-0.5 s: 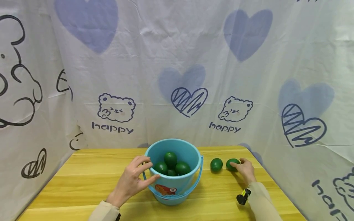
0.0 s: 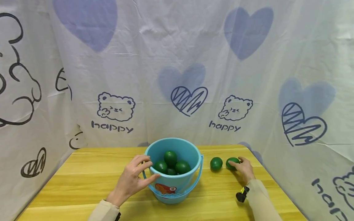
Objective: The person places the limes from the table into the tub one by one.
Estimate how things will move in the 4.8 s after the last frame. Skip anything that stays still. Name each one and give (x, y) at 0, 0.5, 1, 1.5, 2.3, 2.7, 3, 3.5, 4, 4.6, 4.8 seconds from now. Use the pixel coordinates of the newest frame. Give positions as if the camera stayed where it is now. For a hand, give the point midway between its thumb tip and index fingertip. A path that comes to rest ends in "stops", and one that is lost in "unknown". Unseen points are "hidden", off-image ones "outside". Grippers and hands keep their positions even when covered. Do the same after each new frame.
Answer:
green lime: (233, 163) (233, 164) (234, 166) (237, 168) (246, 168) (247, 166) (244, 162) (240, 161) (229, 160) (215, 152) (212, 149)
right hand: (231, 156) (229, 157) (231, 160) (231, 163) (237, 163) (237, 160) (234, 158) (230, 155) (218, 154) (206, 148) (202, 146)

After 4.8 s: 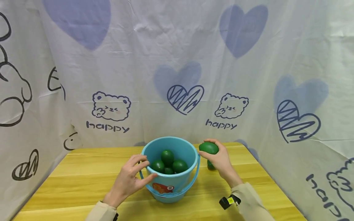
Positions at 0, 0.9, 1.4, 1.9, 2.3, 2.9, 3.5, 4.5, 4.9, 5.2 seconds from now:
green lime: (209, 148) (192, 147) (184, 159) hidden hidden hidden hidden hidden hidden hidden
right hand: (199, 145) (187, 144) (185, 144) (191, 143) (196, 145) (208, 150) (219, 155) (223, 157) (217, 156) (213, 155)

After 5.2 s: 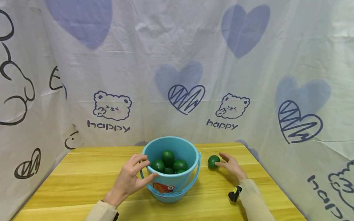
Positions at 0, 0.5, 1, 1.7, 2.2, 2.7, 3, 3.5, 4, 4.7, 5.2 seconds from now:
green lime: (213, 162) (214, 162) (215, 164) (220, 160) (220, 156) (215, 150) (214, 147) (210, 144) (203, 143) (192, 147) hidden
right hand: (214, 155) (210, 157) (210, 160) (212, 157) (211, 152) (207, 147) (206, 144) (200, 141) (195, 140) (184, 144) unknown

